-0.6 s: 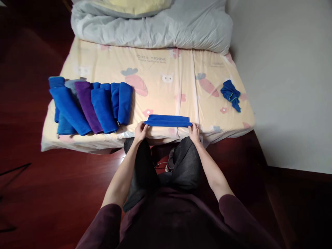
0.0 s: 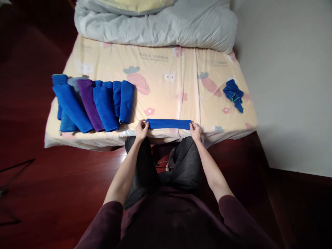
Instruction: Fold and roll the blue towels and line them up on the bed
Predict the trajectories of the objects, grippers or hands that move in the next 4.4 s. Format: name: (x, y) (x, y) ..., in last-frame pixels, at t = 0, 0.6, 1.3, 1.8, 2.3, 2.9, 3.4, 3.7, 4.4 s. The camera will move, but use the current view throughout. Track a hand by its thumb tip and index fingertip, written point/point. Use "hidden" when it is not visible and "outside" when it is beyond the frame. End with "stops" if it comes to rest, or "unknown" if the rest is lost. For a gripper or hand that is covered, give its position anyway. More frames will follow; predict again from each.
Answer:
blue towel: (169, 124) (169, 123) (170, 123) (171, 123) (175, 119) (176, 117) (138, 101) (134, 97) (136, 99)
left hand: (148, 122)/(147, 122) (149, 123)/(145, 123) (155, 119)/(149, 123) (156, 119)/(151, 120) (161, 115)/(161, 109) (166, 120)/(160, 106) (150, 121)/(144, 111) (142, 117)/(138, 109) (145, 117)/(140, 111)
right hand: (190, 123)/(189, 123) (190, 122)/(189, 126) (190, 123)/(189, 127) (190, 123)/(190, 126) (181, 123)/(185, 109) (164, 113)/(168, 107) (110, 99)/(122, 97) (106, 94)/(119, 92) (115, 96)/(127, 93)

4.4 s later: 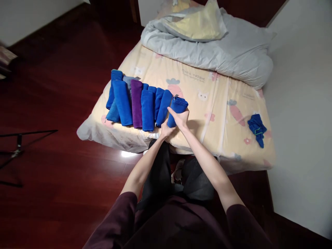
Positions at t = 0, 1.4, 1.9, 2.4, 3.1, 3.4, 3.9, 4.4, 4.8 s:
blue towel: (176, 111) (171, 104) (171, 107) stops
blue towel with green trim: (257, 129) (257, 129) (257, 129) (255, 127) (236, 207) (225, 205) (211, 204) (212, 183) (253, 138)
left hand: (176, 127)/(173, 120) (172, 122)/(175, 118) (178, 168)/(190, 161) unknown
right hand: (168, 106)/(174, 105) (225, 140)/(226, 134) (249, 138)/(249, 134) (244, 131)/(239, 129) (276, 195)/(272, 200) (275, 214)/(273, 198) (247, 242)/(246, 234) (258, 200)/(261, 203) outside

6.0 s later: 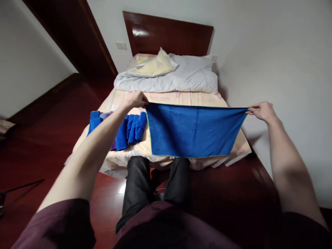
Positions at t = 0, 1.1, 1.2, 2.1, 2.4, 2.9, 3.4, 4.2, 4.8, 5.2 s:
blue towel with green trim: (195, 130) (183, 128) (183, 128) (181, 133) stops
left hand: (147, 104)/(147, 104) (149, 143)/(153, 143) (149, 144)/(152, 145) (173, 140)/(174, 135) (164, 139)/(163, 133) (178, 139)/(177, 132) (170, 128)/(170, 124) (162, 123)/(162, 118) (162, 122)/(160, 117) (160, 130)/(157, 125)
right hand: (249, 113)/(248, 112) (217, 145)/(213, 145) (218, 147)/(214, 146) (178, 139)/(177, 134) (203, 138)/(202, 134) (210, 139)/(209, 135) (210, 139)/(209, 134) (168, 126)/(167, 122) (205, 122)/(207, 119) (207, 130)/(209, 127)

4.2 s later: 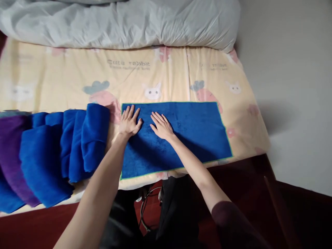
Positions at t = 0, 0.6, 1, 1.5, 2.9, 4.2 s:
left hand: (142, 120)/(140, 108) (141, 116)/(135, 106) (139, 136)/(133, 124) (134, 177)/(130, 161) (177, 122)/(179, 119) (179, 99)/(179, 96)
right hand: (152, 125)/(150, 115) (212, 110)/(216, 102) (217, 125)/(219, 117) (230, 144)/(229, 136) (183, 168)/(182, 166) (189, 169)/(184, 170)

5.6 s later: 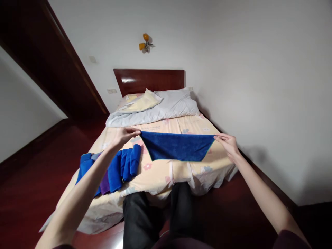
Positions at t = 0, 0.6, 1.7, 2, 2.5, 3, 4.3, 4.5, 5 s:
blue towel with green trim: (177, 146) (172, 152) (169, 158) (170, 163) (170, 165) (170, 167) (168, 161) stops
left hand: (141, 132)/(140, 132) (144, 136)/(142, 136) (149, 173)/(148, 173) (148, 181)/(146, 181) (151, 160)/(149, 163) (150, 153)/(150, 154) (159, 154)/(157, 149) (157, 154)/(153, 149) (161, 166)/(157, 160)
right hand: (213, 137)/(214, 135) (197, 132)/(200, 131) (191, 165)/(193, 164) (194, 170)/(197, 170) (187, 155)/(189, 155) (184, 147)/(185, 148) (174, 153)/(173, 148) (179, 150)/(180, 146) (179, 160)/(181, 154)

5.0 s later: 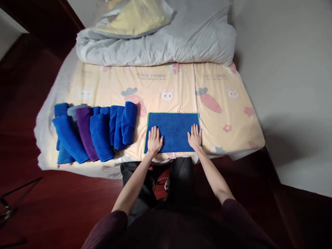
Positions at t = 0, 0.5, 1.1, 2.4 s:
left hand: (163, 137)/(159, 128) (153, 153)/(152, 143) (147, 150)/(152, 145) (145, 148)/(142, 145)
right hand: (188, 134)/(191, 126) (201, 150)/(199, 142) (201, 149)/(195, 145) (200, 143)/(200, 142)

